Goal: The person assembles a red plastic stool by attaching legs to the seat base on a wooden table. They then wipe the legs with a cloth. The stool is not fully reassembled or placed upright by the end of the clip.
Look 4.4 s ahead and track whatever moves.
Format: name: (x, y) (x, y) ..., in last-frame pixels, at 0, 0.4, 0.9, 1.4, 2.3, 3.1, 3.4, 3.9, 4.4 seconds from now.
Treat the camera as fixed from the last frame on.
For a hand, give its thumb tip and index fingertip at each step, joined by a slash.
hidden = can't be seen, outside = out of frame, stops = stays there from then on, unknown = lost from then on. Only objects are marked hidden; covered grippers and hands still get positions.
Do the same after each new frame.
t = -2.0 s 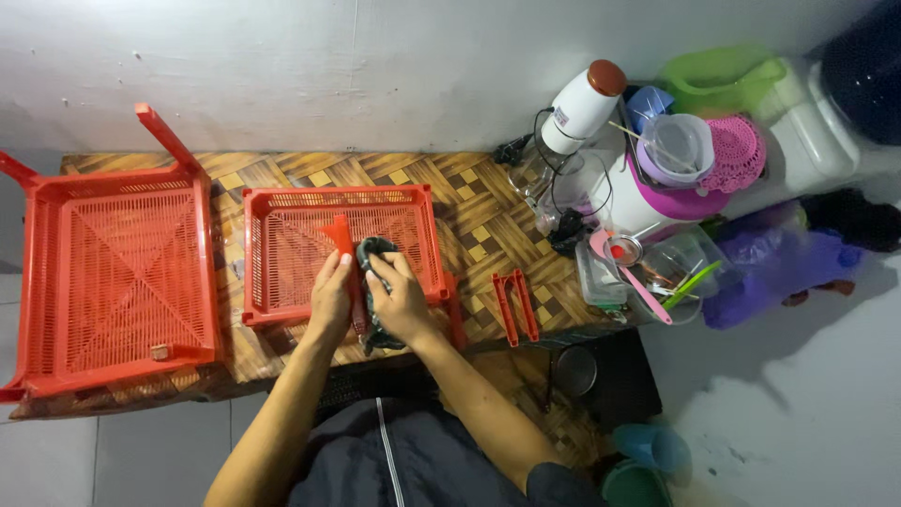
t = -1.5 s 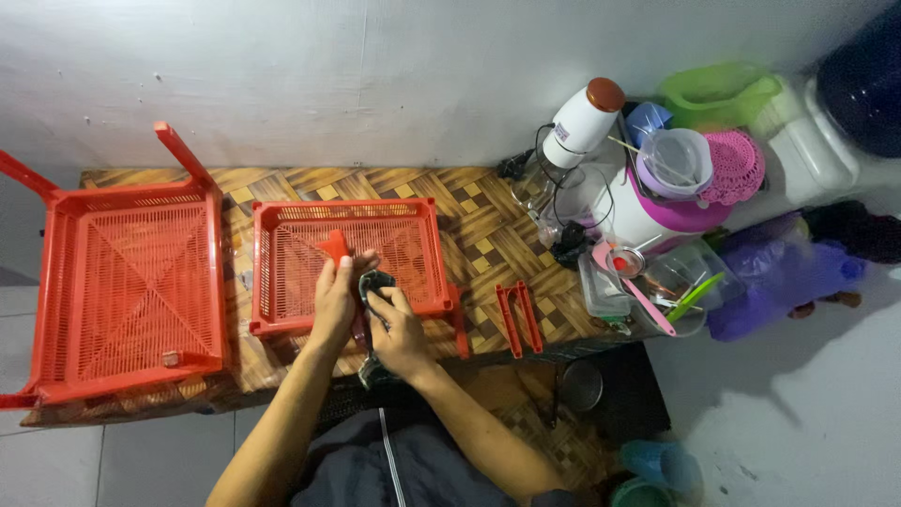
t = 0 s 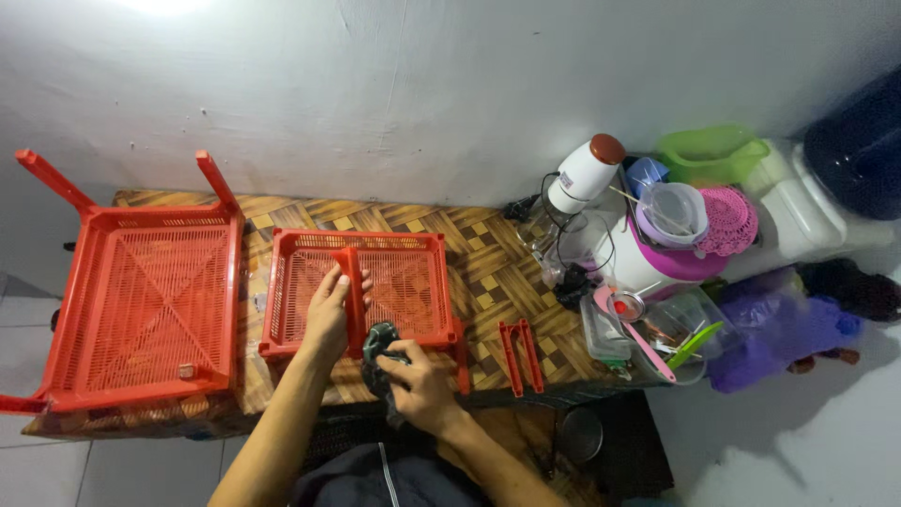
red plastic stool leg: (353, 301) (369, 320) (374, 326) (369, 312) (393, 307) (425, 284) (434, 290) (428, 302) (393, 304)
dark green plaid cloth: (381, 359) (384, 332) (403, 309) (396, 352) (387, 363) (388, 376) (353, 355) (343, 318) (391, 325)
left hand: (343, 278)/(349, 261) (360, 298)/(373, 282) (371, 302)/(382, 287) (359, 281)/(368, 276) (348, 298)/(375, 296) (380, 383)/(389, 349) (341, 364)/(345, 328) (337, 322)/(328, 295) (400, 331)/(392, 308)
right hand: (394, 375)/(381, 355) (388, 357)/(372, 337) (409, 302)/(405, 286) (394, 322)/(394, 319) (392, 317)/(388, 307) (428, 290)/(422, 285) (437, 293)/(427, 285) (438, 304)/(419, 299) (413, 315)/(397, 304)

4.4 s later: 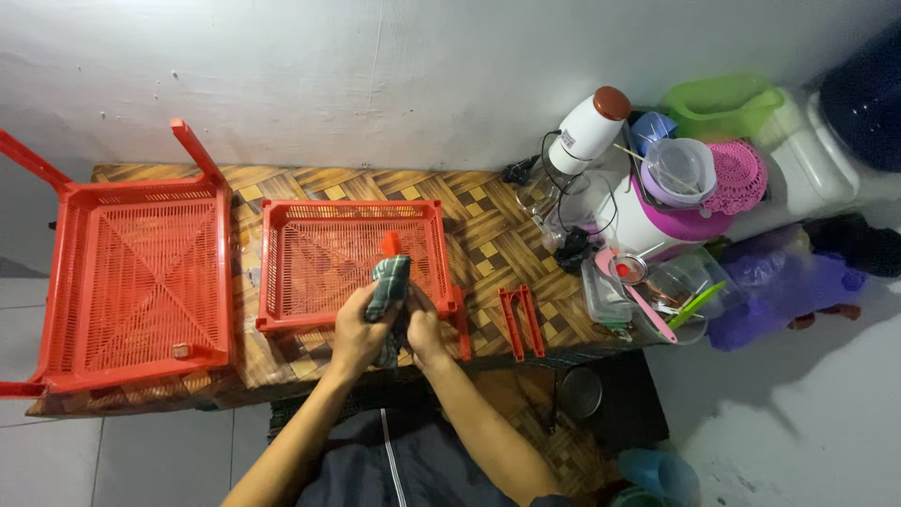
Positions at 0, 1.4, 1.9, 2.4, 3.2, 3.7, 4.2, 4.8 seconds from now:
red plastic stool leg: (391, 276) (403, 282) (396, 290) stops
dark green plaid cloth: (389, 299) (387, 330) (376, 305) (361, 301) (377, 286) (379, 294) (378, 292) (356, 285)
left hand: (398, 305)/(389, 280) (385, 312)/(388, 286) (377, 283)/(374, 260) (358, 285)/(355, 260) (388, 302)/(385, 273) (382, 300)/(379, 273) (388, 311)/(387, 284) (363, 285)/(354, 255)
right hand: (411, 287)/(395, 275) (414, 298)/(412, 274) (402, 307)/(400, 285) (406, 302)/(409, 281) (413, 296)/(404, 276) (421, 297)/(418, 278) (416, 298)/(404, 282) (417, 298)/(407, 283)

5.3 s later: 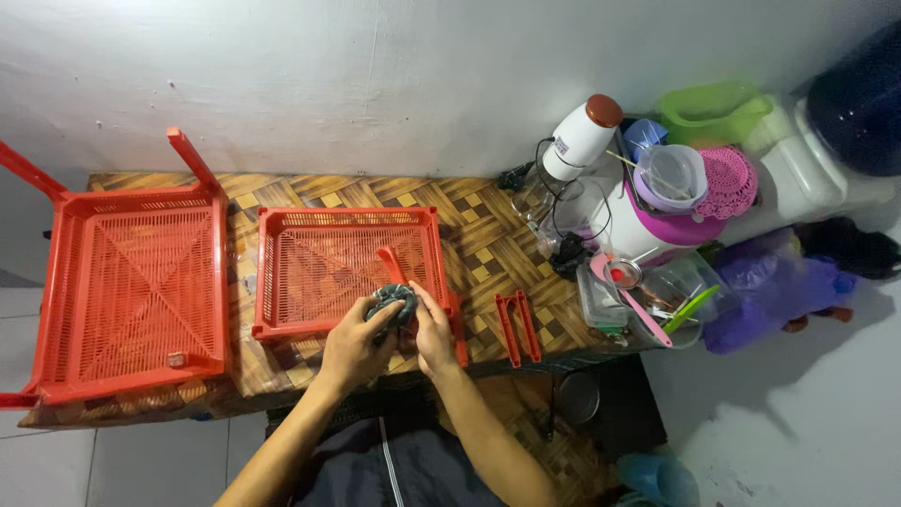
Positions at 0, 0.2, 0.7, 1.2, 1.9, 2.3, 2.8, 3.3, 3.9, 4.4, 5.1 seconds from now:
red plastic stool leg: (404, 286) (401, 296) (397, 294) (400, 286) (390, 275) (396, 265) (388, 280) (383, 277) (380, 279) (380, 288) (376, 296)
dark green plaid cloth: (391, 307) (377, 299) (359, 285) (389, 302) (348, 263) (379, 287) (358, 267) (338, 258) (376, 293) (356, 281) (348, 295)
left hand: (394, 333)/(400, 301) (383, 323)/(386, 290) (368, 303)/(363, 273) (391, 332)/(398, 297) (354, 278)/(348, 248) (389, 308)/(387, 278) (372, 291)/(366, 257) (336, 275)/(333, 239) (381, 317)/(384, 283) (359, 297)/(360, 266) (358, 277)/(348, 264)
right hand: (419, 298)/(409, 281) (414, 303)/(402, 289) (409, 307)/(403, 292) (398, 312)/(404, 286) (395, 299)/(396, 270) (405, 283)/(397, 265) (405, 288)/(389, 275) (404, 292)/(393, 278) (394, 301)/(385, 281) (390, 307)/(386, 285) (387, 314)/(381, 293)

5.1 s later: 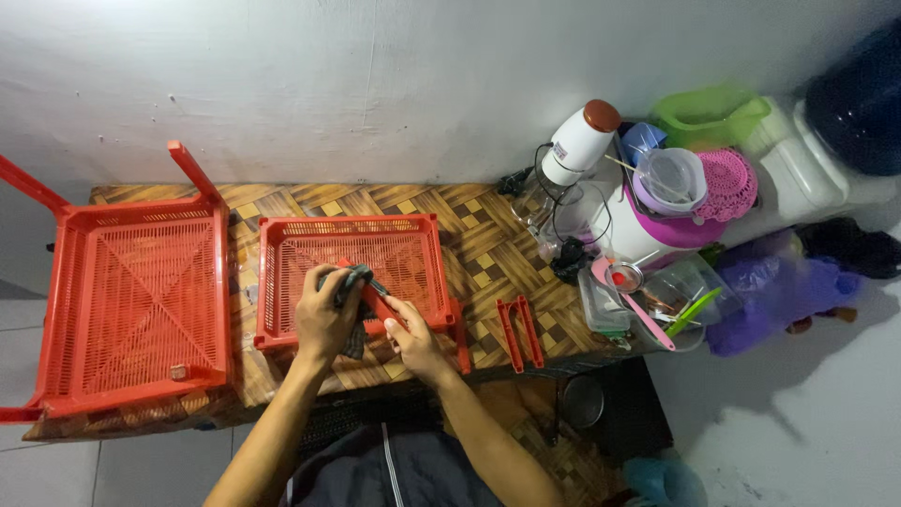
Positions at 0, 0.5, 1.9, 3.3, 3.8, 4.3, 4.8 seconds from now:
red plastic stool leg: (377, 301) (367, 304) (382, 287) (380, 268) (384, 262) (379, 253) (372, 281)
dark green plaid cloth: (349, 300) (325, 286) (338, 293) (347, 273) (343, 279) (380, 322) (336, 290)
left hand: (359, 282)/(349, 269) (325, 261)/(312, 251) (350, 265)/(332, 257) (362, 245)/(342, 241) (346, 252)/(329, 248) (393, 299)/(378, 288) (344, 260)/(327, 260)
right hand: (388, 319)/(382, 298) (384, 329)/(378, 305) (395, 308)/(391, 284) (392, 290)/(387, 268) (397, 287)/(393, 265) (407, 272)/(388, 256) (397, 297)/(383, 283)

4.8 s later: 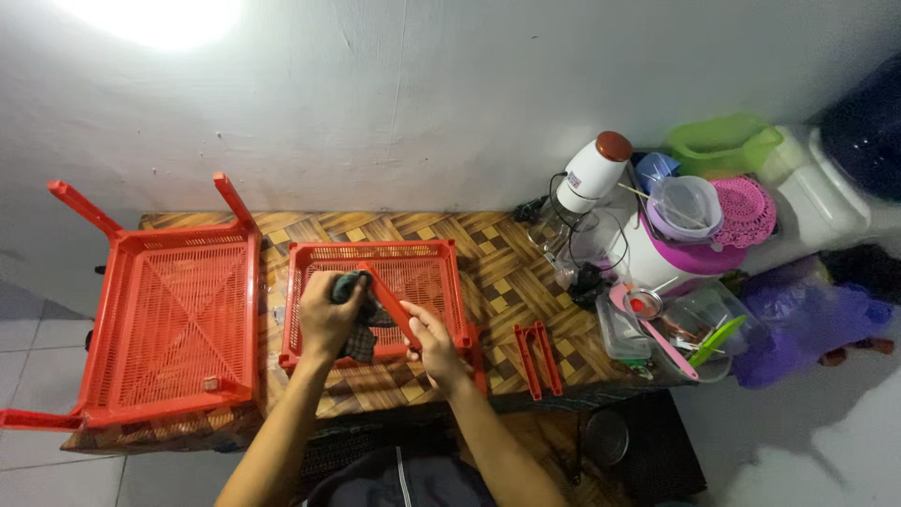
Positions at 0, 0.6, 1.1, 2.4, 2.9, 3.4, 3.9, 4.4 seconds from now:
red plastic stool leg: (390, 303) (408, 294) (403, 289) (405, 284) (397, 288) (396, 303) (396, 301) (402, 289)
dark green plaid cloth: (356, 310) (378, 324) (396, 322) (396, 325) (380, 305) (365, 290) (365, 288) (378, 312)
left hand: (364, 281)/(348, 281) (389, 301)/(374, 297) (410, 316)/(394, 306) (412, 315)/(397, 303) (395, 285)/(377, 283) (380, 270)/(363, 267) (377, 266)/(360, 264) (393, 295)/(375, 290)
right hand: (413, 317)/(400, 305) (408, 311)/(405, 298) (422, 296)/(399, 299) (421, 311)/(412, 284) (409, 318)/(403, 287) (412, 327)/(405, 296) (411, 331)/(407, 299) (410, 316)/(400, 292)

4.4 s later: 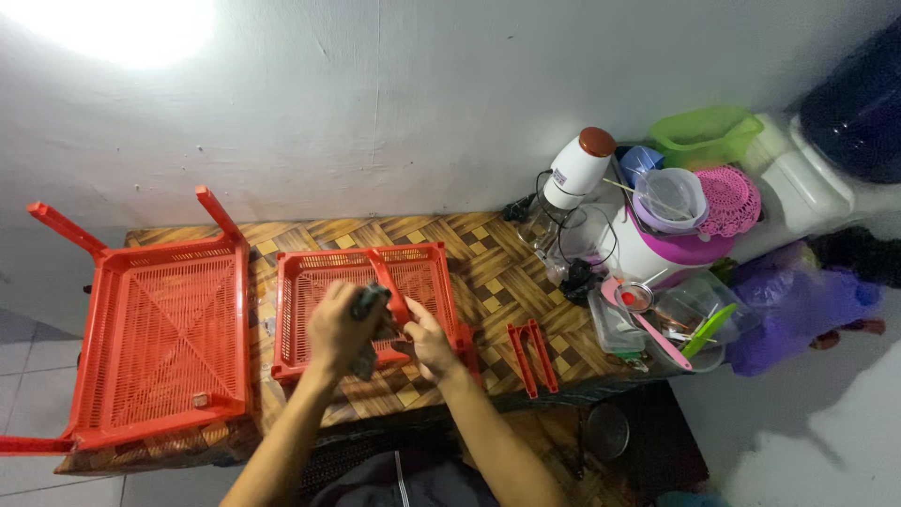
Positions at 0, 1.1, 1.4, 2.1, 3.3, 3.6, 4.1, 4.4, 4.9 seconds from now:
red plastic stool leg: (393, 294) (390, 297) (393, 293) (390, 294) (392, 306) (393, 305) (390, 299) (391, 310) (390, 314)
dark green plaid cloth: (369, 318) (352, 296) (357, 305) (385, 325) (353, 293) (357, 305) (388, 326) (367, 306) (344, 293)
left hand: (383, 300)/(365, 297) (361, 270)/(342, 271) (370, 282)/(351, 279) (399, 312)/(385, 306) (359, 266)/(344, 263) (372, 288)/(356, 284) (397, 312)/(384, 305) (377, 288)/(363, 284) (345, 264)/(330, 263)
right hand: (402, 321)/(391, 298) (401, 337)/(396, 299) (399, 334)/(400, 294) (404, 339)/(398, 294) (411, 326)/(404, 307) (410, 327)/(403, 309) (406, 326)/(396, 311) (401, 336)/(395, 315) (407, 341)/(399, 324)

